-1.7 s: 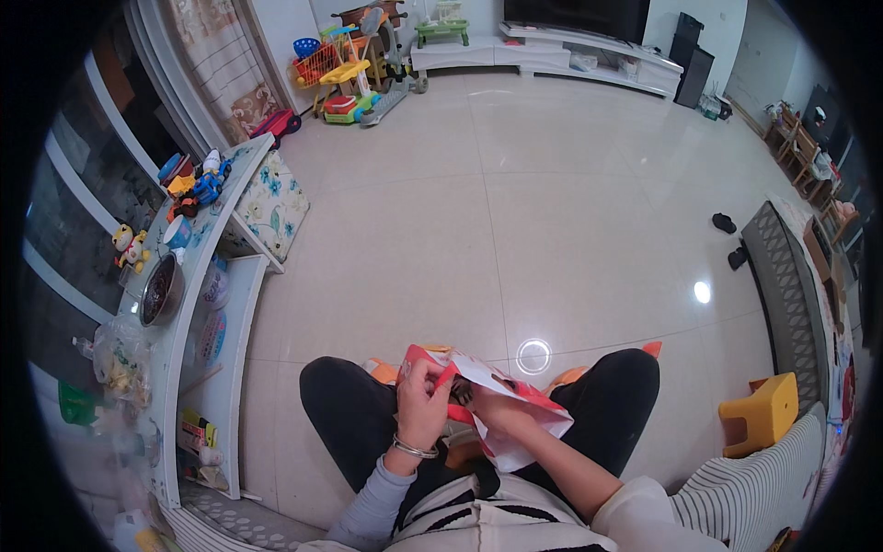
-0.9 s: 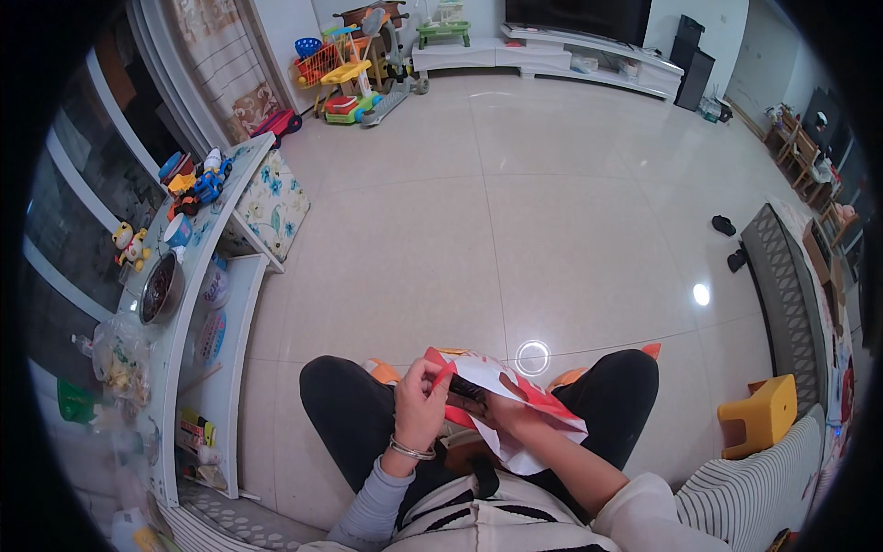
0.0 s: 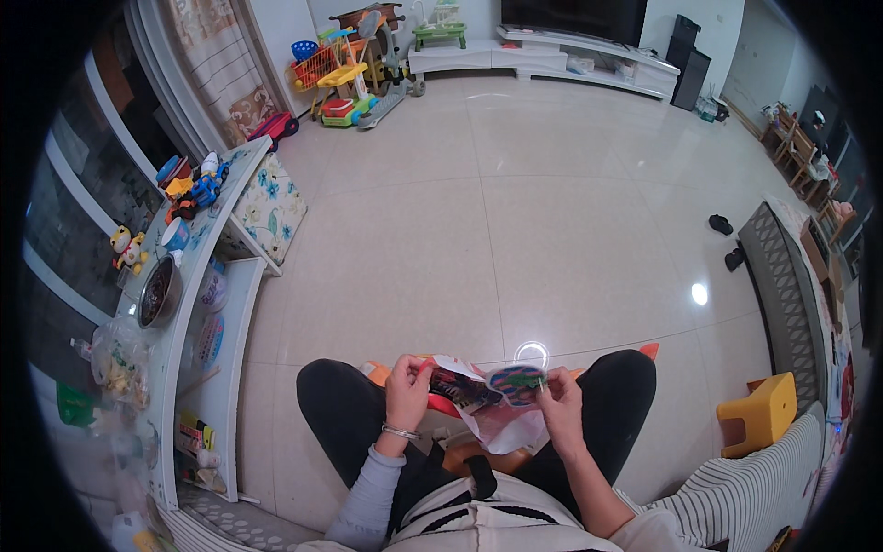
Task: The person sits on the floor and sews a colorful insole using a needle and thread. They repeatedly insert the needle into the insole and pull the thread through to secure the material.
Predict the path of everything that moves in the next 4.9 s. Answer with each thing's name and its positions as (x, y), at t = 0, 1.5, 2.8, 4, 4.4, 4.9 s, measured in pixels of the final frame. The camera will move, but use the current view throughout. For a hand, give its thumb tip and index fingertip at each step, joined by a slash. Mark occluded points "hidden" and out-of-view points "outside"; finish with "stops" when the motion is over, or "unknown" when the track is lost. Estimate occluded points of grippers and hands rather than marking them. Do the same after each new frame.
red and white bag: (483, 407) (466, 403) (403, 403) (421, 336) (455, 342) (473, 340)
colorful embroidered insole: (516, 384) (529, 365) (495, 374) (501, 340) (530, 256) (600, 350)
left hand: (428, 365)/(424, 367) (425, 383)/(424, 379) (450, 365)/(467, 359) (479, 347)/(486, 334) (492, 278)/(503, 257) (528, 449)/(563, 429)
right hand: (537, 384)/(539, 382) (541, 372)/(536, 365) (518, 384)/(520, 385) (528, 337)/(516, 336) (563, 260)/(534, 237) (628, 346)/(601, 327)

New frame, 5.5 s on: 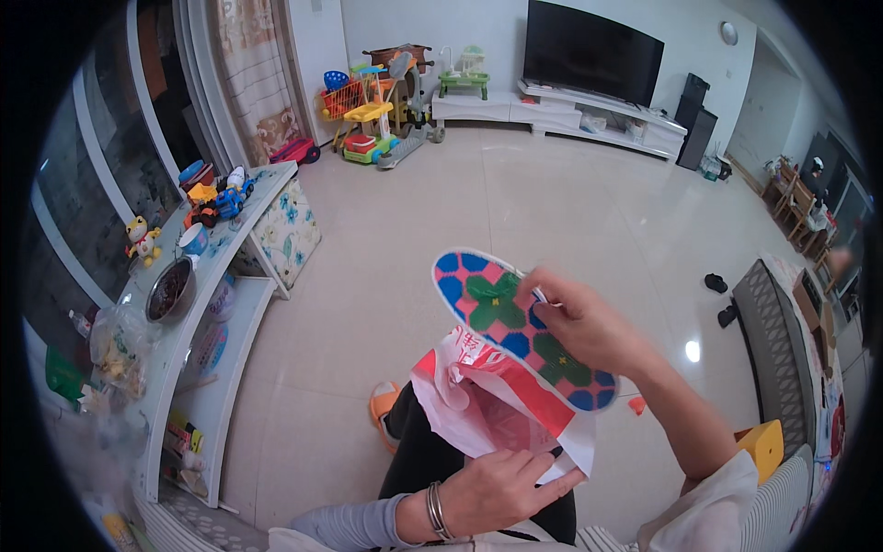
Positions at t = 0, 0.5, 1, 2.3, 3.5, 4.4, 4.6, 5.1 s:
red and white bag: (494, 400) (481, 381) (485, 389) (508, 402) (497, 403) (508, 420) (526, 412) (476, 401)
colorful embroidered insole: (521, 328) (495, 342) (485, 371) (548, 259) (525, 296) (570, 266) (555, 253) (533, 254)
eyeglasses: hidden hidden hidden hidden hidden (498, 440) (444, 435) (390, 469)
left hand: (541, 483)/(579, 463) (544, 476)/(583, 461) (550, 478)/(587, 465) (502, 491)/(502, 480) (519, 350)/(523, 330) (413, 437)/(413, 424) (357, 434)/(361, 423) (313, 433)/(333, 426)
right hand: (537, 314)/(524, 311) (492, 402)/(508, 357) (503, 407)/(507, 384) (573, 297)/(581, 295) (550, 342)/(561, 338) (586, 312)/(596, 314) (575, 298)/(585, 302) (549, 290)/(554, 297)

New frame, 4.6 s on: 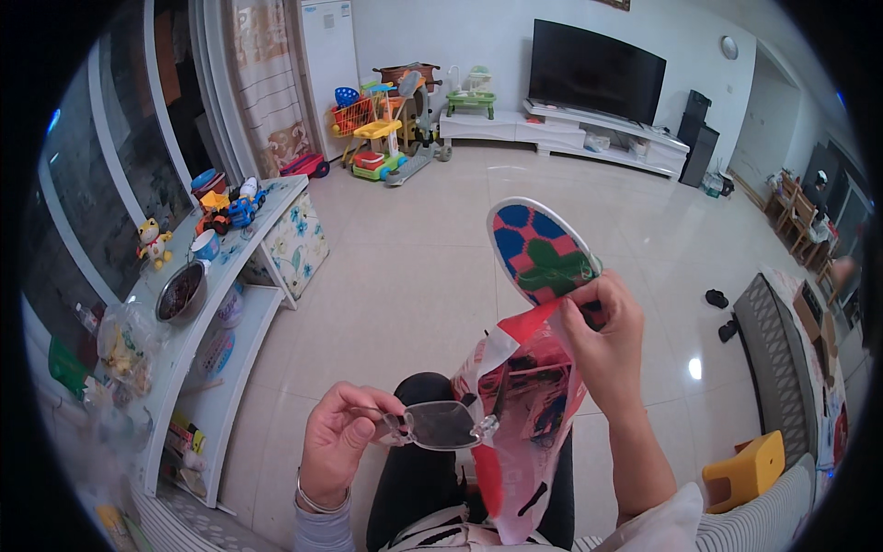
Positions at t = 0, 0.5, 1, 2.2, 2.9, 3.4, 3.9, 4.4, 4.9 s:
red and white bag: (524, 407) (474, 397) (470, 425) (473, 445) (461, 448) (469, 450) (476, 450) (466, 437) (466, 437)
colorful embroidered insole: (552, 262) (525, 262) (494, 360) (477, 377) (478, 438) (476, 434) (478, 437) (458, 431) (458, 431)
eyeglasses: (448, 424) (397, 458) (420, 430) (473, 425) (481, 489) (488, 493) (488, 487) (449, 452) (454, 455)
left hand: (369, 419)/(373, 411) (326, 421)/(345, 418) (369, 420)/(380, 419) (461, 417)/(454, 425) (481, 505)/(467, 501) (490, 508)/(478, 506) (488, 488)/(481, 488) (432, 422)/(440, 439) (405, 432)/(416, 444)
right hand: (569, 303)/(578, 307) (548, 299)/(552, 305) (505, 382)/(507, 385) (493, 408)/(493, 388) (486, 437)/(478, 434) (486, 453)/(488, 449) (489, 456)/(493, 447) (478, 474)/(462, 457) (492, 482)/(489, 474)

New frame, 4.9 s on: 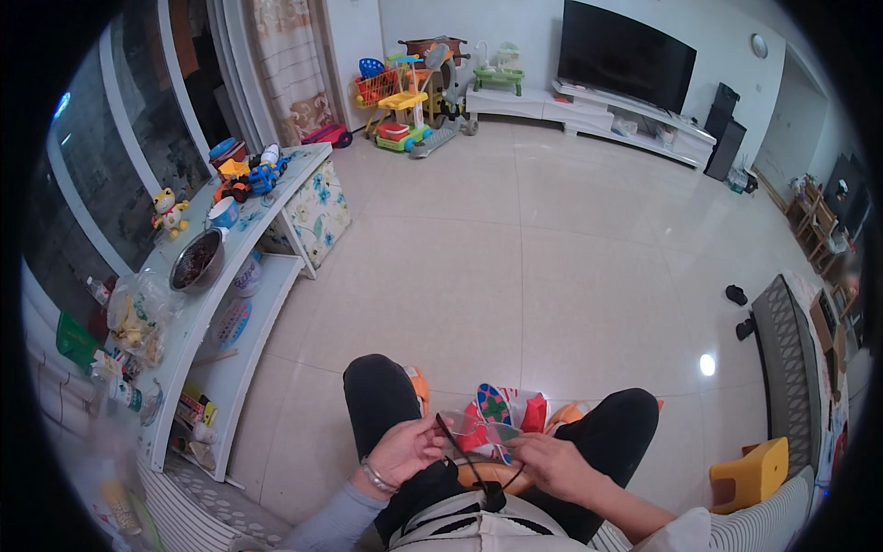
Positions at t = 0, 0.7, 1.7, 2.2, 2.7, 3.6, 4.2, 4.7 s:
eyeglasses: (481, 436) (490, 506) hidden hidden hidden hidden hidden hidden
left hand: (431, 410)/(442, 423) (364, 525)/(324, 512) unknown
right hand: (520, 466)/(517, 458) (641, 539)/(626, 518) outside/(677, 516) outside/(689, 550) outside outside outside outside

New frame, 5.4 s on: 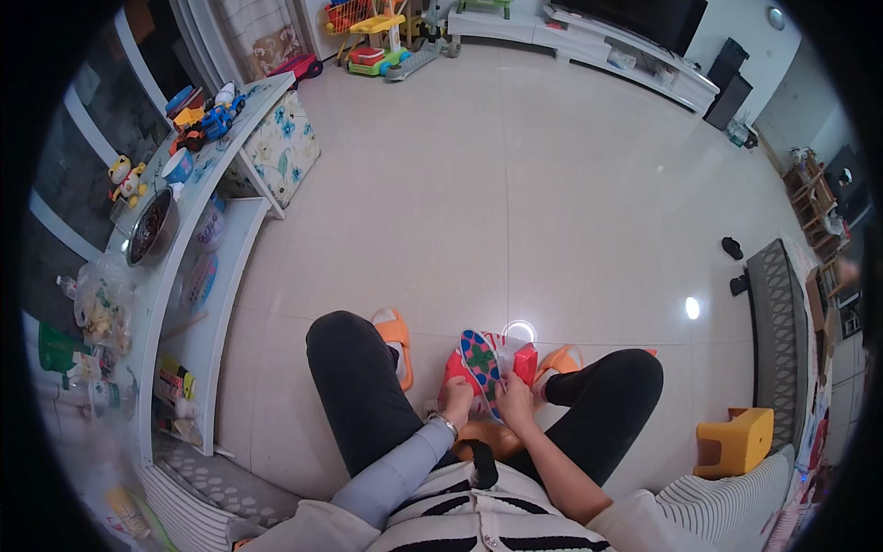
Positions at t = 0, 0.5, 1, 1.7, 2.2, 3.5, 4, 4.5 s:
red and white bag: (491, 373) (493, 365) (503, 403) stops
colorful embroidered insole: (484, 370) (491, 362) (481, 369) (503, 328) (497, 349) (384, 328) (325, 353) (334, 344)
needle with green thread: hidden hidden hidden hidden (570, 373) (729, 321) (741, 334) (746, 343)
left hand: (466, 382)/(468, 379) (470, 385)/(473, 386) (464, 379)/(466, 378) (493, 336)/(500, 317) (489, 372)/(486, 343) (369, 334)/(376, 304) (305, 335)/(314, 299) (300, 323)/(311, 300)
right hand: (498, 382)/(504, 376) (507, 380)/(515, 372) (494, 384)/(495, 384) (519, 385)/(516, 377) (573, 389)/(587, 379) (753, 322)/(749, 321) (758, 343)/(760, 335) (758, 352)/(754, 349)

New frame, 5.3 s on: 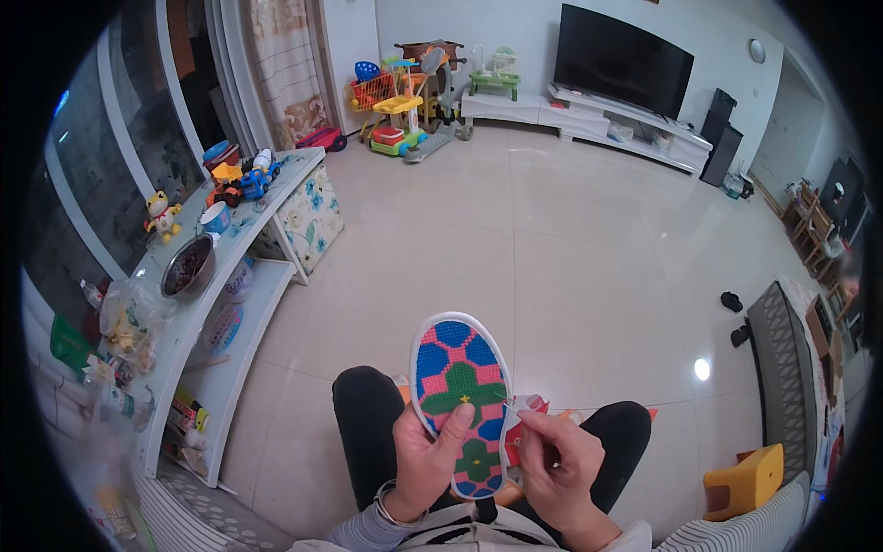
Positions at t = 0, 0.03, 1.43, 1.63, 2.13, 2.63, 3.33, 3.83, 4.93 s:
colorful embroidered insole: (464, 404) (464, 404) (489, 415) (493, 413) (487, 413) (484, 402) (476, 398) (474, 396) (497, 400)
needle with green thread: (515, 407) (514, 407) hidden hidden (519, 407) (533, 379) (641, 353) (704, 372) (545, 377)
left hand: (465, 407)/(463, 388) (465, 407)/(464, 388) (493, 419)/(490, 396) (499, 419)/(496, 393) (493, 409)/(493, 389) (495, 395)/(494, 376) (490, 393)/(489, 370) (487, 389)/(485, 367) (511, 395)/(509, 374)
right hand: (522, 431)/(526, 416) (522, 427)/(524, 413) (533, 397)/(501, 391) (528, 388)/(502, 382) (525, 385)/(505, 383) (537, 363)/(532, 362) (647, 358)/(647, 345) (707, 375)/(709, 368) (556, 380)/(549, 377)

